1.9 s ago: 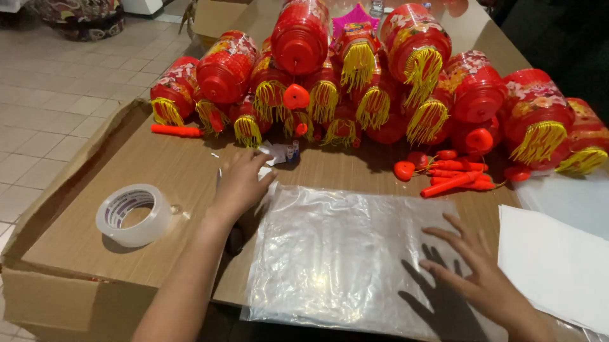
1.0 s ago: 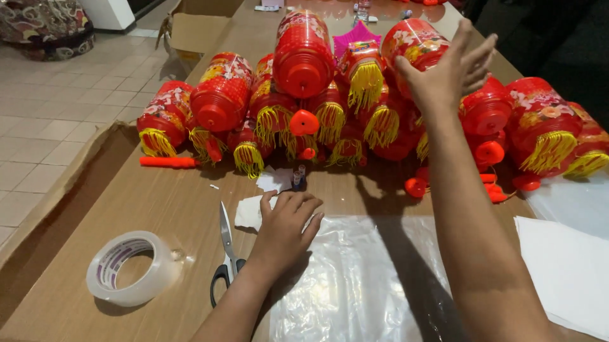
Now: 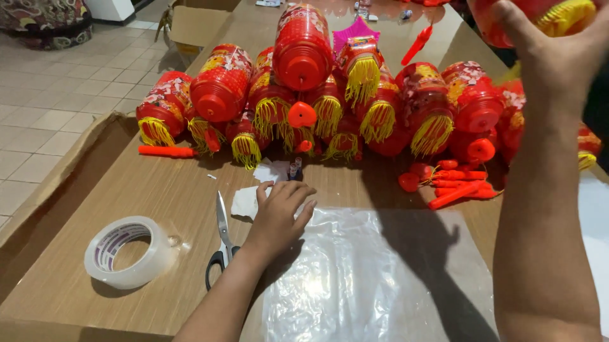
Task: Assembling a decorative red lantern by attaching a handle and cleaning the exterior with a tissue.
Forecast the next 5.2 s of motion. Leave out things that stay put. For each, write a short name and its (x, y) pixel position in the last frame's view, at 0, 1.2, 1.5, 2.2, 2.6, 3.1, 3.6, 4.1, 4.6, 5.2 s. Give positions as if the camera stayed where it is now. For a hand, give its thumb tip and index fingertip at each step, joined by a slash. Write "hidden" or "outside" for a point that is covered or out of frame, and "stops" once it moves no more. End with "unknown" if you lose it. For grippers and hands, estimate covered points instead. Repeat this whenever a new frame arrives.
red floral lantern with yellow tassel: (528, 14) (346, 232) (325, 207) (336, 168) (345, 199) (338, 217) (336, 219) (345, 218) (337, 226) (339, 220)
red plastic handle tube: (417, 45) (266, 260) (334, 276) (315, 258) (303, 247) (288, 270) (289, 265) (289, 260) stops
left hand: (312, 203)/(315, 195) (362, 284)/(384, 222) (338, 253)/(384, 217) (351, 207)/(423, 192) (373, 258)/(407, 175) (392, 270)/(394, 177) (392, 273)/(392, 180) (373, 279)/(401, 196) (362, 280)/(384, 216) (330, 250)/(386, 236)
right hand: (503, 9)/outside (416, 304)/(416, 209) (419, 271)/(417, 234) (409, 265)/(414, 246) (465, 255)/(468, 249) (440, 271)/(447, 254) (447, 267)/(446, 261) (440, 277)/(444, 245) (433, 277)/(434, 272) (451, 277)/(448, 263)

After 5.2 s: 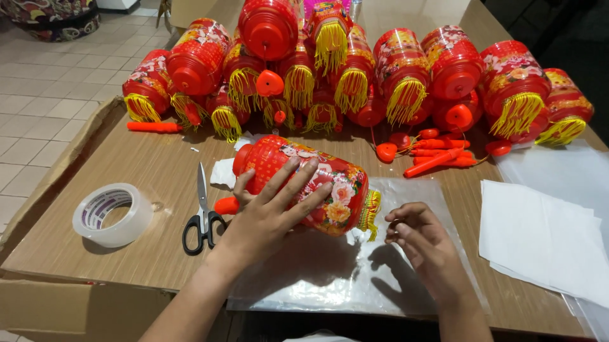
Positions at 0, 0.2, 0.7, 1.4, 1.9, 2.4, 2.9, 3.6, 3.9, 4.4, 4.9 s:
red floral lantern with yellow tassel: (306, 184) (308, 188) (315, 200) (320, 199) (320, 195) (320, 195) (318, 196) (364, 173) (394, 159) (448, 143) (411, 194)
red plastic handle tube: (238, 206) (238, 206) (238, 206) (238, 206) (238, 206) (238, 206) (238, 206) (277, 190) (293, 184) (277, 175) (290, 218)
left hand: (282, 204)/(329, 188) (283, 210)/(329, 189) (326, 224)/(342, 212) (328, 223)/(347, 211) (332, 233)/(340, 180) (334, 232)/(333, 173) (328, 233)/(330, 174) (316, 224)/(265, 150) (315, 229)/(289, 159) (299, 178)/(296, 172) (307, 212)/(305, 202)
right hand: (400, 230)/(399, 218) (386, 230)/(394, 204) (383, 220)/(383, 192) (387, 218)/(388, 192) (373, 211)/(376, 181) (368, 214)/(376, 181) (365, 217)/(374, 183) (413, 211)/(416, 171) (452, 211)/(455, 156) (494, 211)/(505, 158) (402, 229)/(463, 205)

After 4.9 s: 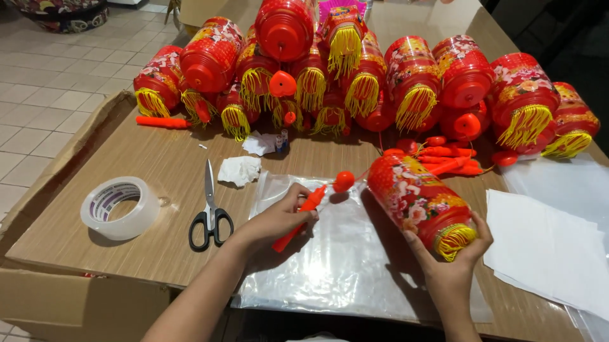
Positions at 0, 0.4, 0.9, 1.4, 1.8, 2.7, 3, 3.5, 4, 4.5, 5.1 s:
red floral lantern with yellow tassel: (419, 201) (429, 193) stops
red plastic handle tube: (299, 219) (333, 191) (346, 194) (320, 215) (350, 196) (341, 202) (340, 203) (327, 213) (342, 201) (334, 207) (345, 201)
small red handle cap on a cord: hidden hidden hidden (350, 202) (362, 194) (360, 198) (359, 199) (355, 204) (360, 196) (358, 199) (366, 197)
left hand: (316, 214)/(314, 204) (332, 202)/(336, 191) (338, 199)/(349, 190) (344, 202)/(346, 208) (353, 211)/(352, 191) (343, 205)/(348, 193) (342, 209)/(346, 196) (338, 201)/(343, 214) (340, 211)/(346, 193) (341, 198)/(339, 214) (350, 205)/(353, 201)
right hand: (411, 235)/(473, 214) (435, 229)/(501, 219) (348, 175)/(350, 203) (353, 185)/(348, 214) (366, 178)/(357, 202) (364, 181)/(357, 207) (364, 181)/(355, 208) (361, 183)/(356, 214) (365, 180)/(357, 207) (365, 180)/(356, 209) (373, 178)/(362, 205)

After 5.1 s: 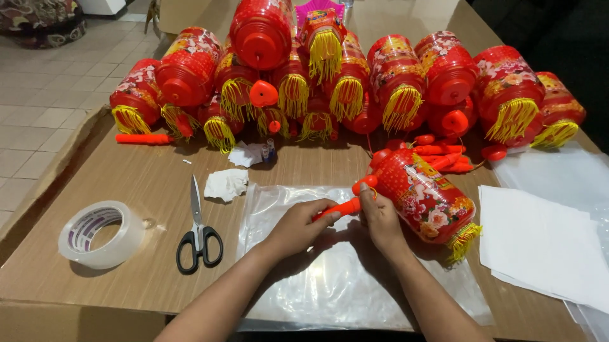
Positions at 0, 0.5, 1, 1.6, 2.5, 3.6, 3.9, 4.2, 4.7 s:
red plastic handle tube: (335, 211) (301, 190) (327, 204) (339, 199) (327, 207) (325, 210) (331, 202) (368, 186) (367, 190)
pair of small blue batteries: (268, 152) (268, 152) (268, 152) (266, 146) (297, 183) (294, 187) (321, 185) hidden hidden
small red handle cap on a cord: (357, 204) (348, 206) (340, 217) (332, 229) (332, 229) (332, 229) (332, 229) (335, 227) (309, 184)
left hand: (339, 217)/(343, 211) (300, 176)/(313, 181) (331, 206)/(330, 189) (277, 149)/(259, 138) (300, 166)/(301, 177) (299, 174)/(299, 165) (291, 198)/(299, 153) (336, 227)/(330, 203) (325, 199)/(320, 187)
right hand: (362, 185)/(353, 214) (339, 195)/(344, 210) (325, 223)/(328, 210) (330, 217)/(328, 209) (323, 224)/(325, 217) (325, 226)/(322, 214) (327, 220)/(329, 216) (353, 195)/(352, 183) (360, 202)/(355, 188)

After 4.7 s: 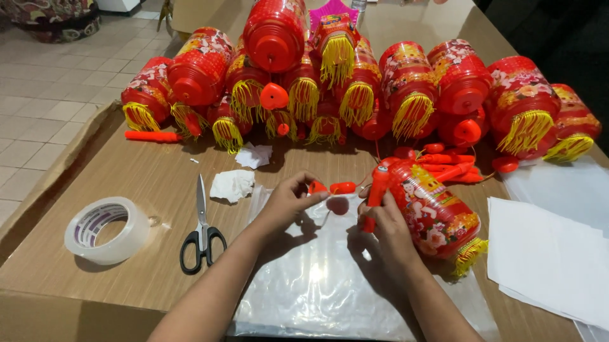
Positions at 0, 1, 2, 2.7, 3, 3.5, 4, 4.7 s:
red floral lantern with yellow tassel: (431, 209) (375, 178) stops
red plastic handle tube: (375, 198) (360, 199) (346, 205) (348, 207) (344, 209) (347, 213) (345, 213) (342, 215)
small red handle cap on a cord: (316, 189) (310, 184) (317, 198) stops
left hand: (332, 205)/(327, 193) (319, 194)/(320, 176) (324, 209)/(325, 191) (327, 211)/(326, 194) (325, 211)/(327, 193) (324, 210)/(327, 196) (324, 215)/(325, 199) (324, 217)/(329, 200)
right hand: (367, 210)/(363, 195) (353, 209)/(359, 189) (351, 216)/(349, 199) (349, 216)/(348, 199) (343, 216)/(342, 200) (346, 224)/(344, 205) (345, 224)/(344, 205) (345, 217)/(333, 218)

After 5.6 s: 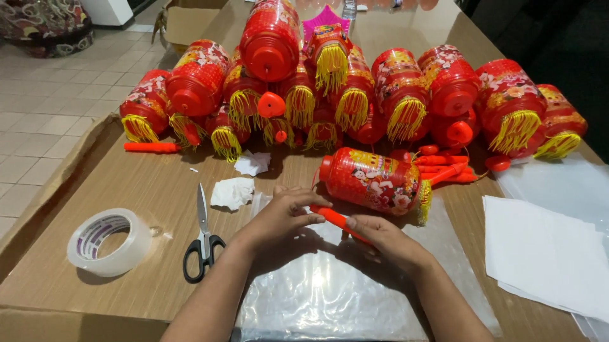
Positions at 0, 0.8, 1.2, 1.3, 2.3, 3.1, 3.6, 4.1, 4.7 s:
red plastic handle tube: (344, 224) (349, 226) (345, 216) (344, 217) (344, 229) (342, 235) (339, 224) (357, 220) (362, 220)
small red handle cap on a cord: (317, 208) (316, 208) (314, 203) (315, 204) (315, 210) (317, 208) (317, 209) (332, 189) (344, 189)
left hand: (327, 223)/(330, 207) (327, 221)/(328, 208) (324, 214)/(323, 202) (325, 215)/(325, 201) (325, 221)/(323, 211) (327, 215)/(323, 212) (328, 218)/(325, 209) (307, 187)/(312, 177) (300, 182)/(306, 172)
right hand: (346, 222)/(344, 240) (350, 211)/(352, 241) (340, 228)/(340, 219) (346, 220)/(340, 222) (343, 223)/(331, 232) (337, 228)/(323, 228) (342, 225)/(326, 218) (364, 204)/(344, 211) (363, 199)/(346, 214)

